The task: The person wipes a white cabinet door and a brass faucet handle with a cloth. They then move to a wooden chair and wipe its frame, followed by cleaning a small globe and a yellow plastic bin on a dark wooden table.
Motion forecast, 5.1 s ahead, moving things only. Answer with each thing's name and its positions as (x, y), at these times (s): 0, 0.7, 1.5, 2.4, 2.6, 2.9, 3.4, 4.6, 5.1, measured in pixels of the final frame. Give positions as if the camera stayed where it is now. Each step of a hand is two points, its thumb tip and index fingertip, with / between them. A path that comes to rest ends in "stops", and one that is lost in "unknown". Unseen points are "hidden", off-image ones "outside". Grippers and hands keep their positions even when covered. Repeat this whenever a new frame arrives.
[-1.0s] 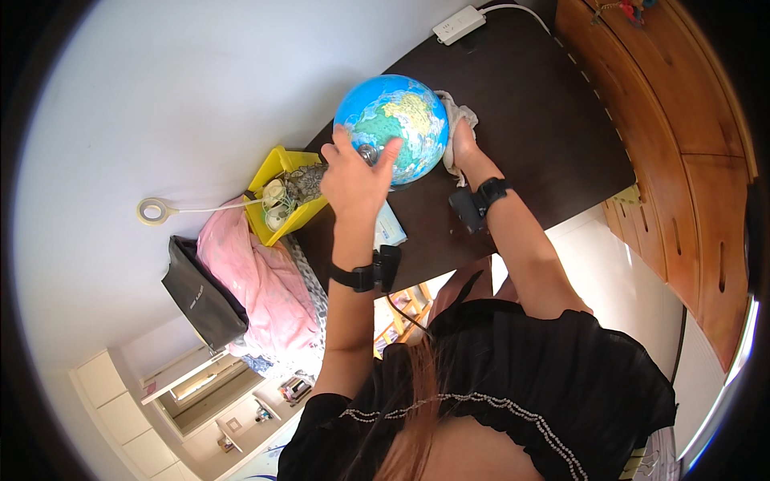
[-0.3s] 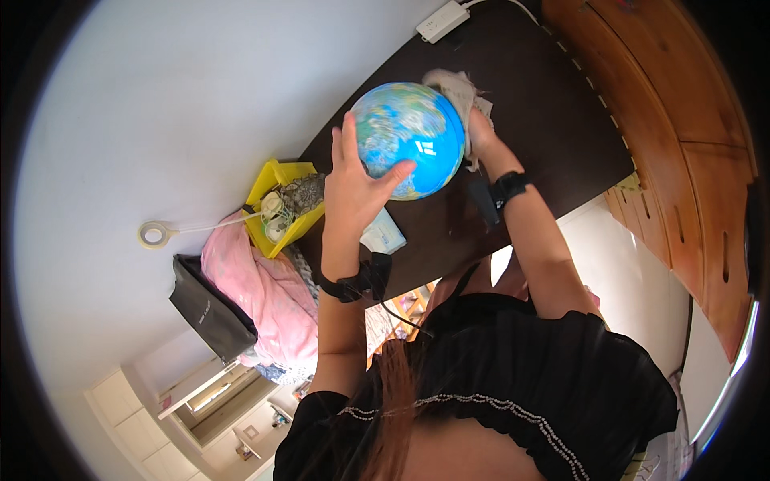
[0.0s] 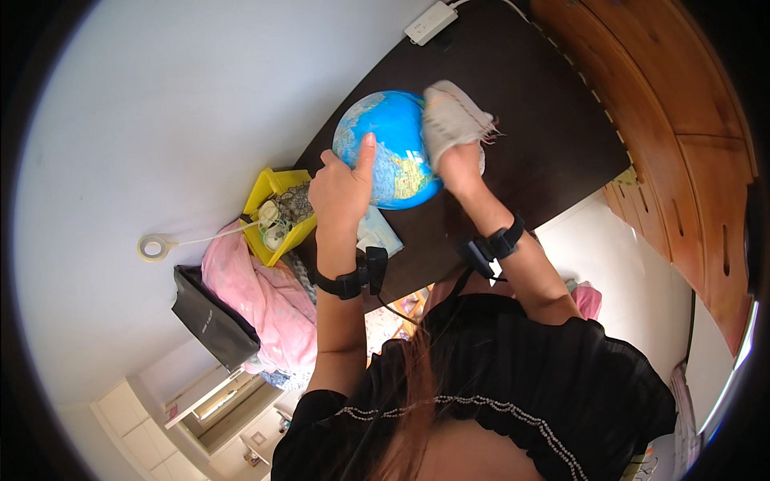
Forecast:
small blue globe: (390, 149) (395, 149) (429, 116) (507, 50) stops
beige cleaning cloth: (455, 120) (464, 141) (479, 177) (482, 193) (421, 144) (410, 168) (380, 162) (412, 120) (373, 244)
light blue wipes packet: (378, 233) (378, 233) (378, 233) (378, 233) (378, 233) (378, 233) (377, 228) (357, 247) (341, 264)
left hand: (374, 140)/(329, 157) (349, 138)/(322, 149) (438, 178)/(369, 113) (454, 132)/(415, 99) (394, 188)/(375, 171) (408, 219)/(395, 204) (398, 229)/(378, 211) (347, 252)/(349, 249) (324, 261)/(312, 261)
right hand: (424, 125)/(423, 105) (459, 122)/(436, 123) (509, 94)/(485, 90) (466, 176)/(459, 167) (426, 174)/(415, 154) (429, 195)/(406, 176) (391, 181)/(367, 183) (422, 146)/(408, 127) (377, 234)/(363, 237)

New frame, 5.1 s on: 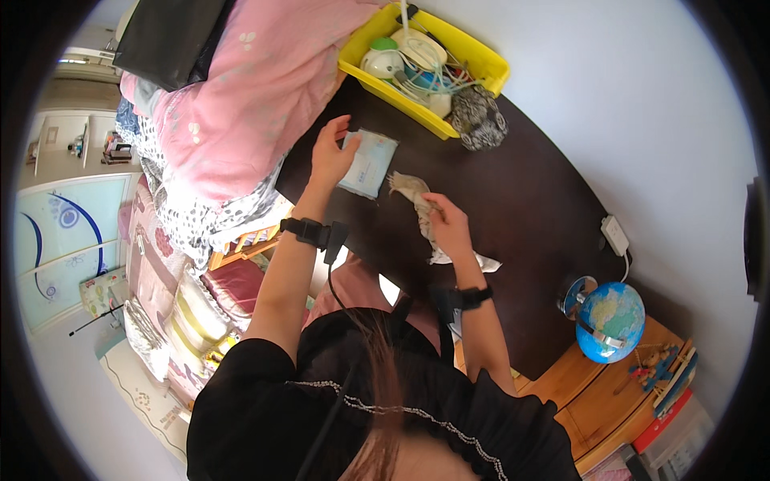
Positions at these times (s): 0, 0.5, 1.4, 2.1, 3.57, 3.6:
beige cleaning cloth: (422, 210) (378, 163) (390, 95) (438, 140) (457, 157) (458, 162)
light blue wipes packet: (367, 164) (357, 145) stops
yellow plastic bin with clutter: (422, 70) (422, 70) (442, 75) (481, 102) (518, 129) (518, 130)
left hand: (363, 140)/(352, 116) (381, 157)/(402, 150) (366, 90)/(373, 70) (412, 96)/(405, 73) (455, 120)/(445, 86) (456, 121)/(446, 86)
right hand: (436, 214)/(426, 196) (400, 165)/(396, 141) (388, 122)/(379, 96) (448, 172)/(446, 131) (450, 190)/(455, 162) (455, 198)/(460, 170)

